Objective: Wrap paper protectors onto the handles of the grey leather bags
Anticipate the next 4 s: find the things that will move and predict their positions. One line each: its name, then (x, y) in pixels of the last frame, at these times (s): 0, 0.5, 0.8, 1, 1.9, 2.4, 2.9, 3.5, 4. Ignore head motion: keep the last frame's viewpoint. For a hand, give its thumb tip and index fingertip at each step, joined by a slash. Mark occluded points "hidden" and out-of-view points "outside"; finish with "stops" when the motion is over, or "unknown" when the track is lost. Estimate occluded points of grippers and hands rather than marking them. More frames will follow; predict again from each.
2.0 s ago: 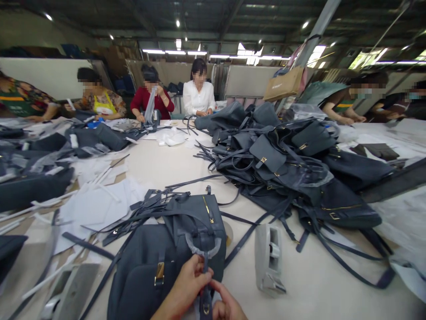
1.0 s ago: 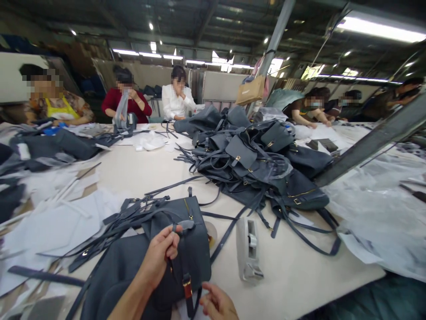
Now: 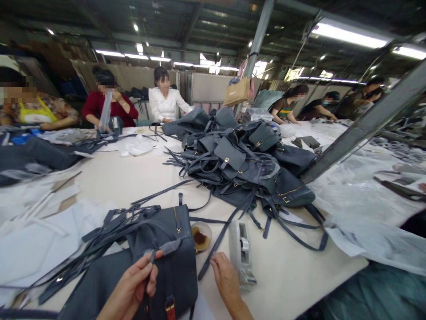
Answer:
grey leather bag with gold zip and plastic-wrapped handle: (168, 253) (160, 261) (158, 260) (155, 264) (156, 263) (155, 266) (159, 263) (162, 262) (163, 259)
white paper protector sheet: hidden hidden hidden (179, 317) (179, 317) (179, 317) (179, 317) (198, 299) (201, 304)
left hand: (156, 264)/(162, 254) (146, 280)/(154, 271) (156, 305)/(160, 311) (148, 306)/(153, 316) (137, 271)/(140, 273) (138, 279)/(140, 281) (141, 280)/(144, 281) (150, 280)/(152, 282) (159, 282)/(160, 287)

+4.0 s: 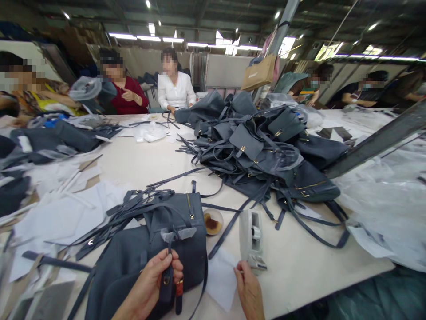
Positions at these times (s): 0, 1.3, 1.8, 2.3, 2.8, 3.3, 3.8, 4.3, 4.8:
grey leather bag with gold zip and plastic-wrapped handle: (178, 236) (168, 238) (171, 235) (168, 239) (169, 251) (169, 248) (168, 246) (170, 242) (168, 246)
white paper protector sheet: (222, 278) hidden outside hidden hidden hidden hidden hidden hidden
left hand: (176, 254)/(176, 259) (176, 277)/(171, 277) (176, 287)/(170, 284) (172, 292)/(166, 282) (165, 319)/(175, 299) outside/(176, 290) outside/(172, 283) outside/(169, 283) (149, 307)/(167, 304)
right hand: (237, 268)/(237, 275) (186, 289)/(186, 262) (185, 284)/(181, 276) (174, 301)/(176, 279) (173, 311)/(174, 289) (179, 290)/(176, 284) (181, 279)/(180, 271) (164, 281)/(175, 283) (167, 279)/(180, 279)

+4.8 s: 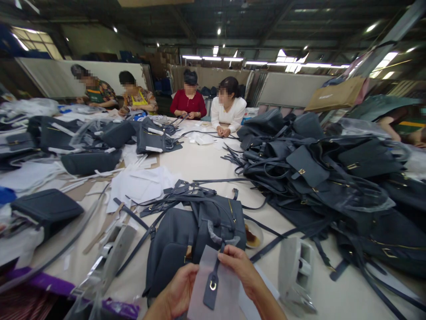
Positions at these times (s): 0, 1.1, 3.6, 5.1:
white paper protector sheet: (214, 284) (223, 289) (214, 278) (213, 271)
left hand: (202, 268)/(214, 274) (223, 266)/(223, 276) (223, 259)/(219, 261) (221, 262)/(222, 265)
right hand: (218, 254)/(226, 261) (221, 255)/(225, 260) (231, 276)/(225, 271) (220, 258)/(215, 262)

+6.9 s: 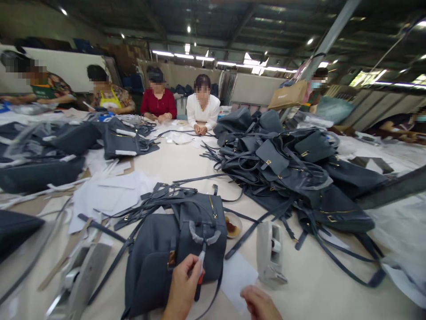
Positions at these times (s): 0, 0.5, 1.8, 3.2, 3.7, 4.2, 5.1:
grey leather bag with gold zip and plastic-wrapped handle: (200, 229) (200, 230) (201, 227) hidden (186, 134) stops
grey leather bag with buckled front pocket: (152, 260) (152, 260) (152, 260) (152, 260) (158, 252) (162, 261) (139, 288)
white paper protector sheet: (198, 269) (183, 281) (189, 288) hidden (195, 188) (195, 188) hidden
left hand: (204, 261)/(203, 275) (197, 269)/(200, 279) (196, 268)/(187, 270) unknown
right hand: (240, 290)/(247, 304) (204, 261)/(207, 271) (200, 258)/(193, 250) unknown

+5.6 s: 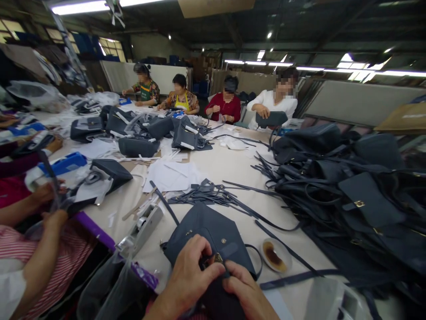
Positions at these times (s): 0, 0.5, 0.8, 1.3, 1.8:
grey leather bag with buckled front pocket: (210, 253) (212, 250) (213, 247) (224, 238) (224, 232)
left hand: (215, 264)/(209, 261) (216, 257)/(216, 262) (216, 261)/(223, 259) (227, 248)/(217, 251) (218, 255)/(215, 254)
right hand: (226, 287)/(216, 275) (227, 287)/(215, 272) (225, 284)/(214, 262) (241, 275)/(227, 274) (238, 271)/(236, 277)

